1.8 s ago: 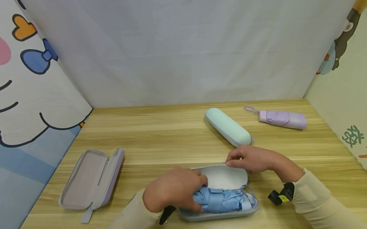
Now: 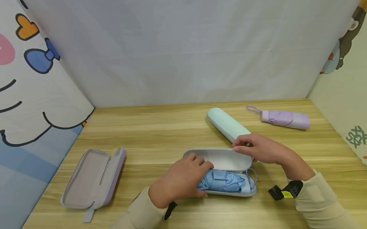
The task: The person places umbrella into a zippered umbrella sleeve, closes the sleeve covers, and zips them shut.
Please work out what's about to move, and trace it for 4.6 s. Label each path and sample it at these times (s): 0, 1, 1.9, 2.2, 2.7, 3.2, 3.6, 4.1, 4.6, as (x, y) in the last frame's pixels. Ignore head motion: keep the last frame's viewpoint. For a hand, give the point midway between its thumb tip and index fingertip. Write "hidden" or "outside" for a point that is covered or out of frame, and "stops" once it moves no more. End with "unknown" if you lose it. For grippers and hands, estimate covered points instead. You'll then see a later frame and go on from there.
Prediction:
light blue zippered umbrella case: (218, 173) (219, 176) (211, 170) (207, 167) (207, 166) (208, 168) (207, 171) stops
folded blue umbrella: (218, 181) (219, 184) (211, 179) (208, 176) (208, 175) (208, 174) (210, 176) stops
left hand: (205, 177) (205, 178) (189, 149) (185, 148) (187, 148) (195, 155) (205, 171) (204, 169) (204, 167)
right hand: (228, 147) (228, 150) (238, 147) (241, 156) (229, 157) (221, 167) (220, 171) (223, 173) (215, 162)

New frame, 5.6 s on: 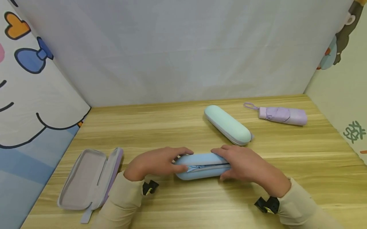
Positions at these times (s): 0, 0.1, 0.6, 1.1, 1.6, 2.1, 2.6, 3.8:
light blue zippered umbrella case: (206, 165) (206, 166) (207, 166) (207, 165) (207, 165) (212, 162) (211, 164) (210, 147)
left hand: (189, 158) (188, 158) (188, 158) (190, 157) (192, 157) (193, 159) (194, 151) (188, 138)
right hand: (212, 162) (212, 162) (210, 163) (210, 163) (210, 163) (212, 158) (213, 164) (209, 143)

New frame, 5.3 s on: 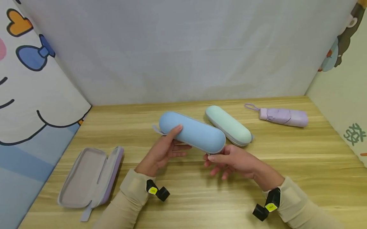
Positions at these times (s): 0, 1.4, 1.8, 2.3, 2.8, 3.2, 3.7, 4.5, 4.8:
light blue zippered umbrella case: (192, 132) (186, 129) (186, 128) (183, 131) (196, 146) (203, 171) (204, 184) (213, 171) (213, 156)
left hand: (181, 128) (182, 127) (179, 125) (176, 126) (188, 136) (203, 153) (206, 165) (209, 157) (206, 144)
right hand: (204, 156) (203, 150) (206, 151) (214, 146) (214, 144) (219, 138) (219, 141) (219, 141) (211, 154)

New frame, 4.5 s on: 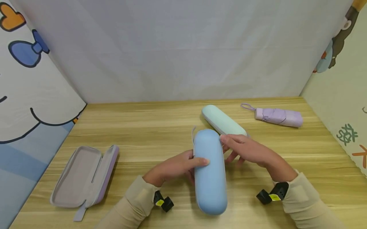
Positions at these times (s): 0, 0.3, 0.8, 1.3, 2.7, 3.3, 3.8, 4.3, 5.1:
light blue zippered umbrella case: (209, 170) (209, 156) (215, 158) (216, 158) (207, 161) (198, 155) (188, 143) (186, 140) (187, 139)
left hand: (206, 157) (203, 144) (181, 127) (180, 143) (202, 161) (194, 150) (180, 137) (155, 133) unknown
right hand: (215, 141) (207, 153) (213, 158) (213, 155) (203, 157) (203, 157) (203, 151) stops

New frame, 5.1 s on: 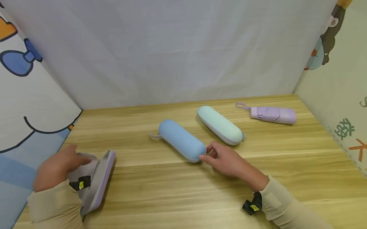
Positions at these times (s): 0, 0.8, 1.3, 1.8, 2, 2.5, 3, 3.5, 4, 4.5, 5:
purple zippered umbrella case with grey lining: hidden hidden (115, 186) (129, 188) (133, 189) (141, 190) (150, 192) (162, 194) (171, 192) (179, 193) (184, 192)
folded purple umbrella: (273, 114) (273, 114) (273, 114) (273, 114) (273, 114) (273, 115) (273, 119) (265, 115) (245, 121) (207, 169) (197, 189)
right hand: (200, 152) (221, 131) (243, 114) (251, 108) (255, 109) (255, 114) (255, 119) (247, 114) (225, 119) (191, 167) (183, 188)

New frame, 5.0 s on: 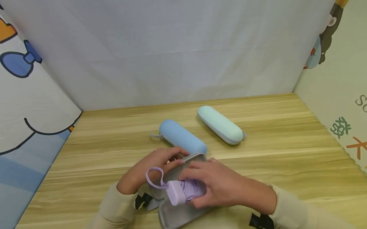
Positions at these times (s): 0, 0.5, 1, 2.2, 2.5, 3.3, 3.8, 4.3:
purple zippered umbrella case with grey lining: (186, 191) (194, 189) (201, 185) (203, 187) (204, 186) (204, 184) (205, 185) (205, 187)
folded purple umbrella: (199, 188) (203, 191) (207, 192) stops
left hand: (185, 157) (173, 167) (181, 157) (164, 180) (167, 179) (177, 189) (188, 179) (190, 188)
right hand: (184, 188) (189, 190) (192, 191) (194, 173) (201, 154) (204, 152) (206, 156) (207, 163)

